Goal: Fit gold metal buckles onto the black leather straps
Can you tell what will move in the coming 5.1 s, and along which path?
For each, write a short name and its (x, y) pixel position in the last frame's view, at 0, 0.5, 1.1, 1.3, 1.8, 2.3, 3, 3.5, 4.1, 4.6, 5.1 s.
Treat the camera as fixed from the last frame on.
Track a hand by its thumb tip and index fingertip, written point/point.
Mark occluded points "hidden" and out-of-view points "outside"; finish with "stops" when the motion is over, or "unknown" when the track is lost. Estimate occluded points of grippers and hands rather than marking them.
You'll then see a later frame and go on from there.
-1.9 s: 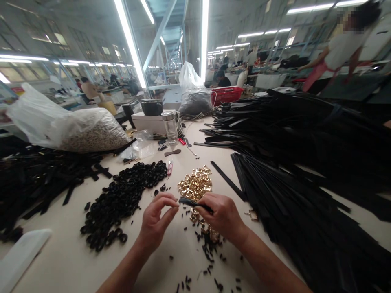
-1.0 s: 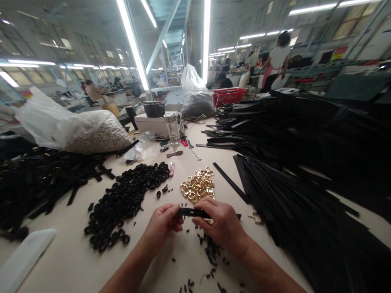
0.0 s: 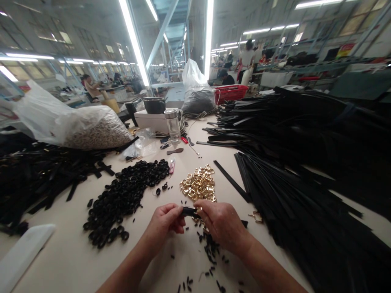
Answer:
black leather strap: (197, 213) (204, 215) (200, 212) (200, 212) (206, 214) (209, 209) (210, 208) (241, 214) (204, 215) (220, 201) (217, 201)
small black keeper loop: hidden hidden hidden hidden (162, 188) (165, 184) (190, 202) (194, 208) (196, 211) (207, 191) (206, 193)
left hand: (184, 206)/(183, 218) (183, 205)/(182, 216) (189, 211)/(185, 210) (190, 212)/(186, 211) (181, 204)/(180, 199) (166, 187)/(169, 188) (191, 203)/(186, 208) (193, 210)/(189, 207) (198, 212)/(194, 215) (192, 209)/(189, 211) (202, 210)/(202, 215)
right hand: (199, 210)/(195, 209) (195, 217)/(196, 210) (200, 210)/(199, 211) (192, 216)/(191, 206) (197, 210)/(197, 213) (201, 206)/(202, 208) (200, 203)/(200, 205) (196, 209)/(199, 214) (191, 219)/(193, 211) (212, 195)/(209, 197) (210, 195)/(208, 198)

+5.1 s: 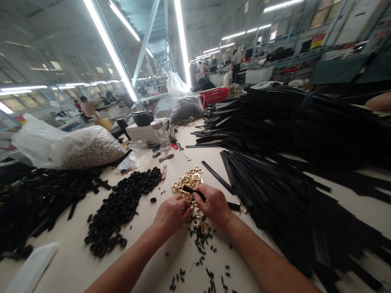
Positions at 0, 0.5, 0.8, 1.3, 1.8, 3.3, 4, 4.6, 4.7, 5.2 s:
black leather strap: (202, 197) (204, 197) (202, 198) (195, 203) (191, 216) (189, 212) stops
gold metal buckle: hidden (173, 200) (173, 201) (172, 198) (176, 202) (178, 208) stops
left hand: (191, 207)/(191, 212) (175, 202)/(173, 198) (173, 202)/(172, 198) (171, 199)/(169, 193) (173, 205)/(171, 202) (178, 206)/(176, 201) (180, 212)/(181, 209) (179, 205)/(179, 202) stops
right hand: (196, 193)/(194, 196) (195, 192)/(195, 197) (193, 195)/(193, 199) (188, 204)/(189, 209) (182, 205)/(185, 211) (183, 213)/(186, 221) (179, 213)/(186, 220) (183, 209)/(183, 214) (183, 209)/(182, 214) (181, 212)/(181, 215)

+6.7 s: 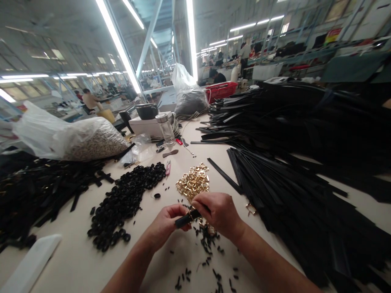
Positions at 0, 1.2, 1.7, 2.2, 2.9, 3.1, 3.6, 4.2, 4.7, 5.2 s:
black leather strap: (191, 216) (192, 179) (188, 181) (184, 183) (179, 187) (185, 183) (181, 184) (179, 187) (178, 191) (177, 190)
gold metal buckle: (191, 214) (189, 204) (188, 205) (188, 206) hidden hidden hidden hidden hidden hidden
small black keeper loop: (157, 196) (157, 196) (155, 196) (173, 202) (181, 205) (178, 201) (179, 202) (180, 202) (184, 204) (186, 203)
left hand: (192, 221)/(189, 220) (178, 202)/(180, 201) (155, 201)/(160, 197) (175, 207)/(172, 202) (185, 211)/(179, 208) (179, 202)/(176, 198) (180, 200)/(179, 198) (180, 200)/(176, 200) (184, 206)/(181, 204) (185, 207)/(184, 204)
right hand: (194, 200)/(195, 206) (188, 203)/(186, 200) unknown

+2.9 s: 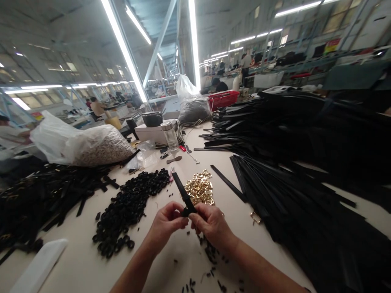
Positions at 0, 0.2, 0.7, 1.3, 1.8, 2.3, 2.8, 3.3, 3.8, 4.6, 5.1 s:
black leather strap: (184, 194) (189, 190) (186, 191) (183, 194) (183, 198) (182, 197) (183, 192) (182, 194) (175, 203) (175, 203) (134, 188)
left hand: (189, 219)/(184, 215) (183, 210)/(181, 205) (185, 208)/(184, 205) (185, 207)/(181, 207) (188, 213)/(186, 211) (189, 214)/(189, 211) (192, 216)/(192, 212) (192, 212)/(189, 216) (183, 206)/(184, 204) (189, 209)/(191, 208) (139, 183)/(143, 188)

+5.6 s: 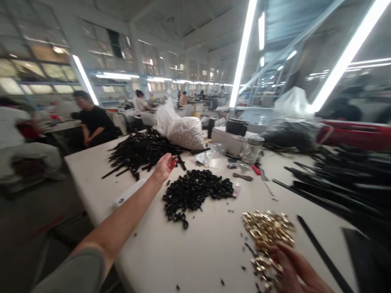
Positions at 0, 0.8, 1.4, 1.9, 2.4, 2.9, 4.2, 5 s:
black leather strap: hidden (314, 257) (308, 265) (282, 261) (283, 253) (274, 262) (277, 260) (264, 263)
left hand: (170, 154)/(171, 153) (239, 225)/(238, 220) (241, 229)/(240, 225) (255, 249)/(249, 244) (261, 266)/(256, 260) (256, 265)/(252, 260) (245, 236)/(245, 242) (249, 237)/(243, 228)
right hand: (272, 255)/(270, 246) (323, 272)/(316, 254) (317, 279)/(313, 274) (284, 251)/(279, 243) (282, 246)/(277, 245) (263, 264)/(265, 254) (274, 262)/(273, 266) (268, 262)/(264, 266)

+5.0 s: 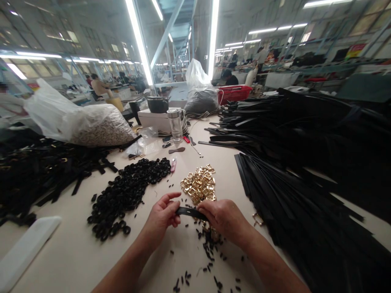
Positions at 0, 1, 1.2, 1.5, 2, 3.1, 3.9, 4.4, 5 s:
black leather strap: (194, 212) (195, 206) (197, 207) (204, 208) (205, 214) (213, 204) (213, 208) (210, 210) (209, 211)
small black keeper loop: hidden hidden hidden hidden hidden (164, 171) (191, 202) (191, 202) (189, 206)
left hand: (181, 201)/(180, 195) (183, 205)/(182, 206) (181, 202)/(183, 203) (186, 208)/(183, 208) (191, 213)/(186, 213) (165, 178)/(167, 176) (191, 201)/(189, 202) (192, 200)/(188, 197) (192, 204)/(188, 200)
right hand: (200, 208)/(200, 212) (203, 207)/(204, 209) (205, 205)/(201, 205) (197, 213)/(197, 205) (193, 215)/(191, 210) (206, 200)/(207, 204) (200, 201)/(201, 203) (198, 204)/(200, 208) (196, 207)/(197, 209)

